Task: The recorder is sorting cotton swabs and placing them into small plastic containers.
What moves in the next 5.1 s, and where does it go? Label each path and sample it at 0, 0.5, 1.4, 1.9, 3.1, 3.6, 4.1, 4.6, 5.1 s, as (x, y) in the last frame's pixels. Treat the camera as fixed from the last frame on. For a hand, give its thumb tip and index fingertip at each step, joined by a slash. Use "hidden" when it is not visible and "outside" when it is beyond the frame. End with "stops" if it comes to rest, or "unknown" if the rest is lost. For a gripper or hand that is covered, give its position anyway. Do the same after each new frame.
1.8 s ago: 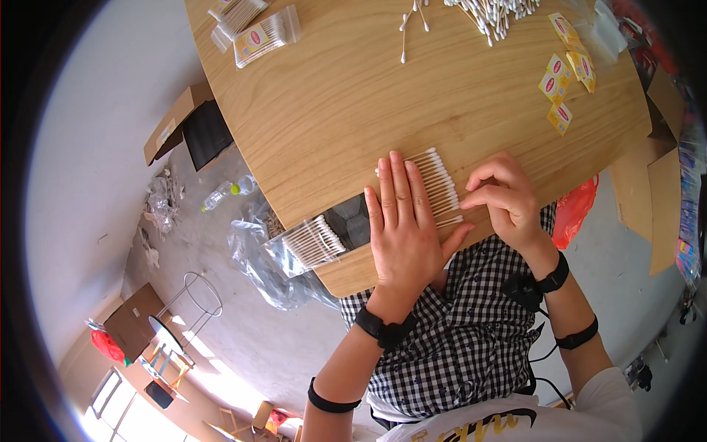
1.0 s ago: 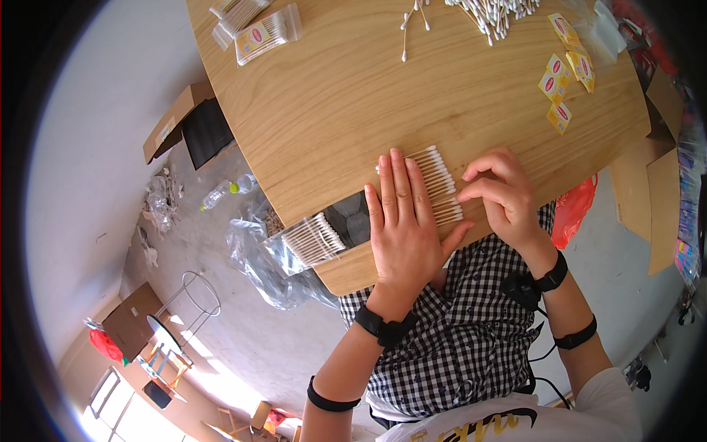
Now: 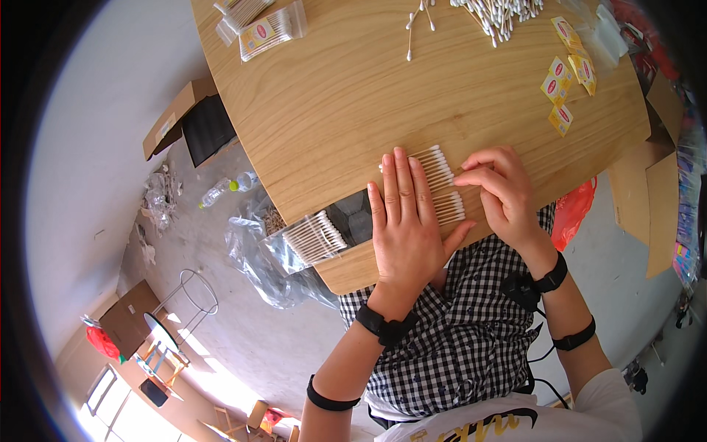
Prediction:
small bunch of cotton swabs: hidden hidden (425, 157) (413, 148) (433, 124) stops
single cotton swab: hidden hidden hidden hidden (439, 183) (477, 182) hidden hidden hidden
single cotton swab: hidden hidden hidden hidden (445, 135) (445, 135) (445, 135) (445, 135) (424, 146)
right hand: (481, 182)/(464, 181) (478, 179)/(459, 174) (472, 168)/(456, 167) (445, 145)/(446, 139) (460, 180)/(464, 179) (509, 180)/(512, 180) (593, 217)/(596, 210) (482, 173)/(485, 166) (461, 153)/(467, 152)

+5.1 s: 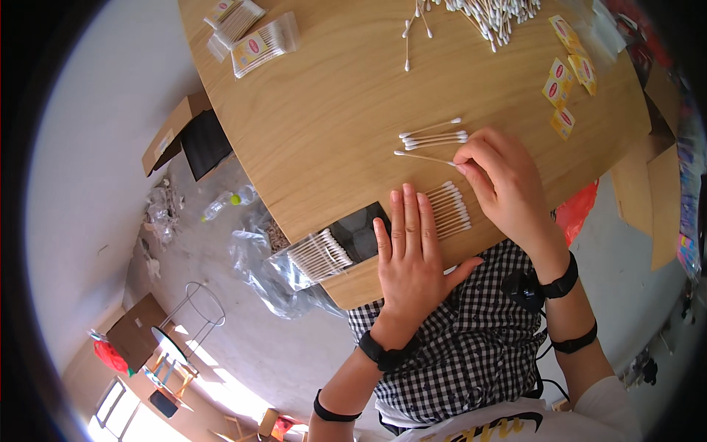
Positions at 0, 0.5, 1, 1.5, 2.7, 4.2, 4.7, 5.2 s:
row of cotton swabs: (444, 211) (444, 211) (435, 220) (437, 225) (410, 215) (375, 220) stops
single cotton swab: (426, 158) (425, 191) hidden hidden hidden hidden hidden hidden
left hand: (478, 260)/(415, 195) (373, 260)/(339, 183) unknown
right hand: (464, 163)/(470, 161) (462, 185)/(454, 178) (509, 206)/(469, 150) (496, 198)/(483, 137) (425, 164)/(396, 125) (383, 173)/(358, 135) stops

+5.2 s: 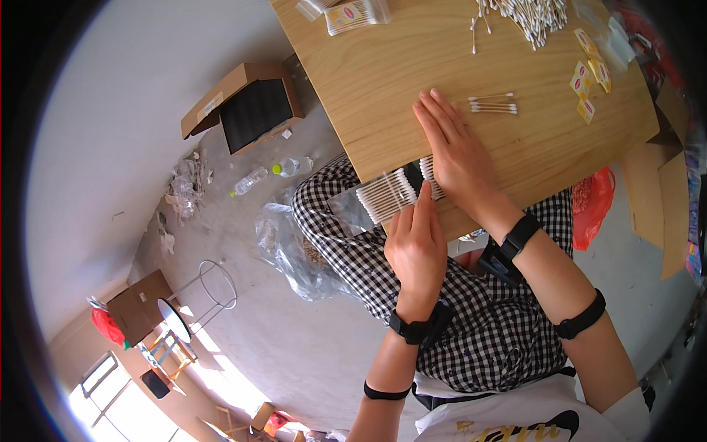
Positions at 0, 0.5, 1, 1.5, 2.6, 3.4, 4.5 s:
row of cotton swabs: (431, 176) (431, 176) (431, 176) (431, 176) (460, 176) (468, 171) (468, 171)
left hand: (428, 206)/(426, 188) (428, 202)/(426, 184) (426, 197)/(424, 179) (424, 190)/(422, 172) (469, 241)/(460, 196) (474, 242)/(461, 194) (466, 246)/(470, 199)
right hand: (435, 141)/(421, 104) (433, 142)/(420, 105) (431, 143)/(420, 105) (433, 144)/(417, 103) (459, 132)/(455, 102) (475, 184)/(482, 185) (595, 220)/(594, 192)

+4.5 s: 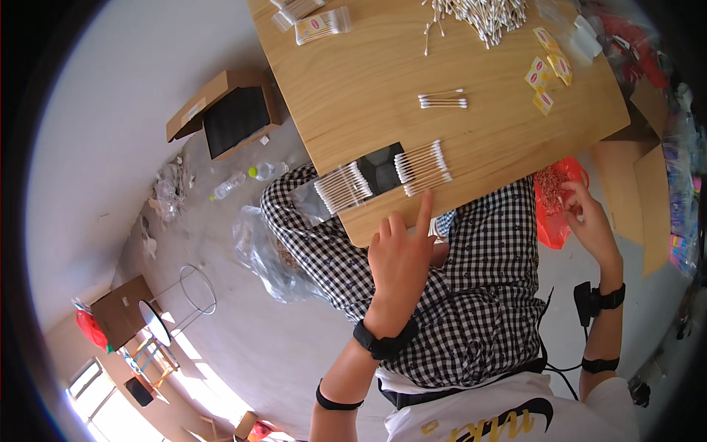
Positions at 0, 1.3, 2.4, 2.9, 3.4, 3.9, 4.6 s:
row of cotton swabs: (423, 168) (423, 168) (433, 168) (433, 169) (433, 170) (423, 175) (407, 183)
right hand: (562, 213)/(559, 185) (462, 164)/(456, 171) (460, 152)/(450, 155) (461, 151)/(448, 151) (461, 151)/(446, 146) (451, 133)/(444, 110) (405, 157)/(392, 121)

